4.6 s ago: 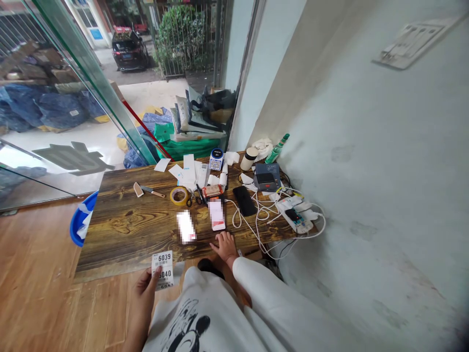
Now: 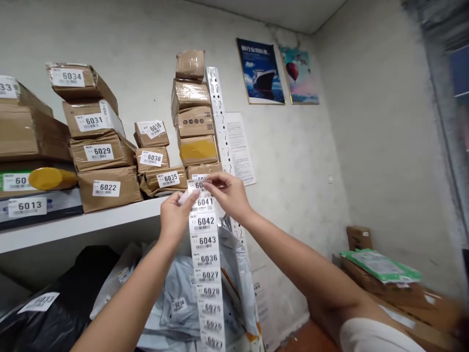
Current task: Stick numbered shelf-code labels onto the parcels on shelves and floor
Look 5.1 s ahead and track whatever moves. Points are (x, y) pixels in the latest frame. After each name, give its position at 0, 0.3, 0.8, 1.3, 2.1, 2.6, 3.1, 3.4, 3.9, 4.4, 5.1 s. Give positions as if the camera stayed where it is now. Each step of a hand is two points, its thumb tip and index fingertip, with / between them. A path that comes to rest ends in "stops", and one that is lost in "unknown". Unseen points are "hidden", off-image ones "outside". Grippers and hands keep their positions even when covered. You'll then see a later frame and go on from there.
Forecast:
long strip of numbered labels: (207, 266) (207, 259) (185, 248) (209, 235) (190, 211) (185, 203) (217, 188) (209, 182) (191, 209) (192, 170) (215, 164)
small taped cardboard box (6043): (190, 66) (190, 66) (190, 66) (190, 66) (190, 66) (190, 66) (190, 66) (190, 66) (188, 46) (202, 20) (265, 60)
label 6040: (198, 187) (197, 150) stops
label 6041: (202, 203) (203, 200) (198, 189) (188, 162) (199, 123) stops
label 6042: (203, 222) (205, 218) (194, 207) (196, 175) (188, 142) (195, 92) stops
label 6043: (205, 242) (205, 238) (188, 226) (199, 192) (192, 159) (187, 139) (177, 118) (186, 61) (185, 48) (205, 29) (282, 68)
label 6036: (207, 260) (206, 257) (185, 243) (203, 210) (191, 177) (188, 157) (187, 131) (196, 137) (177, 163) (172, 83) (192, 125)
label 6027: (208, 277) (209, 272) (182, 257) (206, 226) (190, 195) (187, 175) (196, 146) (205, 152) (185, 179) (180, 104) (205, 111)
label 6028: (210, 291) (212, 287) (180, 270) (209, 241) (190, 212) (186, 192) (206, 161) (208, 168) (189, 195) (184, 123) (207, 125)
left hand: (199, 193)/(193, 200) (197, 192)/(196, 191) (187, 183)/(185, 183) (188, 169)/(187, 177) (189, 145)/(187, 149) (186, 142)/(190, 150) (186, 127)/(184, 133) (195, 150)/(190, 157) (170, 177)/(169, 180) (167, 105)/(162, 100) (200, 96)/(181, 91)
right hand: (202, 183)/(202, 182) (198, 148)/(199, 145) (189, 195)/(193, 184) (185, 153)/(187, 153) (185, 138)/(190, 140) (190, 89)/(200, 75) (180, 108)/(185, 112) (195, 55)/(197, 42) (177, 57)/(191, 46) (186, 50)/(194, 30) (256, 88)/(286, 40)

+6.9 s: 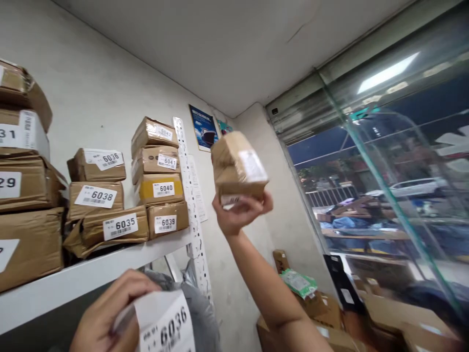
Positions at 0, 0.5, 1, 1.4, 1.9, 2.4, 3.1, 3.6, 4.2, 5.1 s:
long strip of numbered labels: (167, 330) outside hidden hidden hidden hidden hidden hidden hidden hidden
small taped cardboard box (6043): (238, 169) (158, 114) hidden hidden hidden hidden hidden hidden hidden hidden
label 6043: (231, 199) (157, 109) hidden hidden hidden hidden hidden hidden hidden hidden
label 6036: (167, 325) outside hidden outside hidden hidden hidden hidden hidden hidden
right hand: (217, 193)/(234, 194) (150, 105)/(169, 106) outside/(132, 330) outside unknown

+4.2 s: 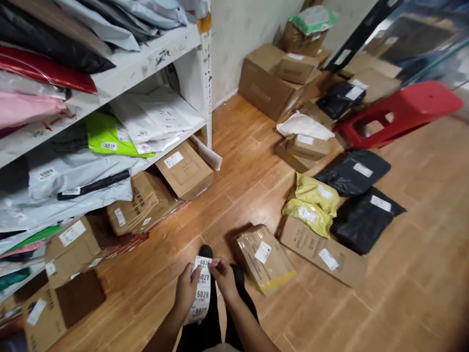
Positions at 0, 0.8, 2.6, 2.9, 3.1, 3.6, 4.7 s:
long strip of numbered labels: (201, 291) hidden hidden hidden (151, 348) hidden hidden
label 6036: (203, 263) (200, 201) (195, 196) hidden hidden hidden hidden
label 6027: (203, 279) hidden hidden hidden (151, 340) hidden hidden
right hand: (210, 264)/(214, 266) (202, 198)/(206, 199) (192, 195)/(197, 196) (175, 247)/(177, 248) (154, 341)/(157, 337) unknown

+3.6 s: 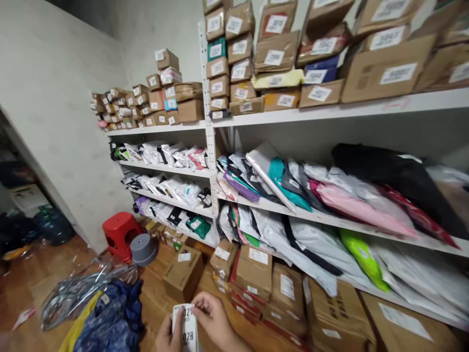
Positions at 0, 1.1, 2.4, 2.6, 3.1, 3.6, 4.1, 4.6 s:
long strip of numbered labels: (186, 332) (172, 167) (187, 138) (189, 134) (184, 132) (182, 142) (182, 142) (187, 133)
flat taped cardboard parcel (6028): (188, 91) (188, 91) (191, 92) (192, 92) (186, 94) (187, 101) (187, 101) (190, 90)
label 6027: (186, 313) (186, 117) (194, 113) stops
label 6028: (187, 336) (179, 150) (186, 92) (187, 92) (181, 95) (184, 117) (184, 119) (186, 91)
left hand: (182, 312)/(183, 321) (176, 148)/(178, 151) unknown
right hand: (188, 309)/(190, 310) (184, 119)/(185, 119) (187, 94)/(191, 75) (190, 103)/(192, 83) (183, 103)/(182, 85) (185, 118)/(183, 108) (185, 119)/(184, 108) (186, 96)/(194, 80)

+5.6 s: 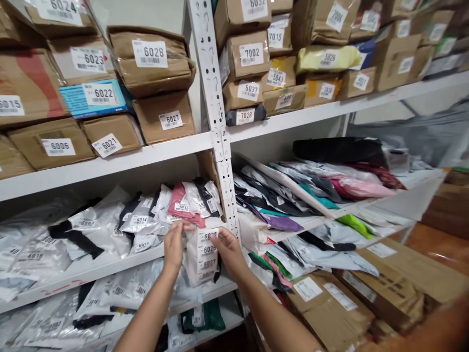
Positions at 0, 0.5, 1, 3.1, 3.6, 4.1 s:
long strip of numbered labels: (207, 254) (228, 255) (228, 257) hidden hidden hidden
left hand: (180, 219)/(188, 226) (213, 195)/(217, 190) (214, 194)/(215, 186) unknown
right hand: (211, 237)/(210, 237) (232, 231)/(230, 230) (232, 233)/(230, 233) unknown

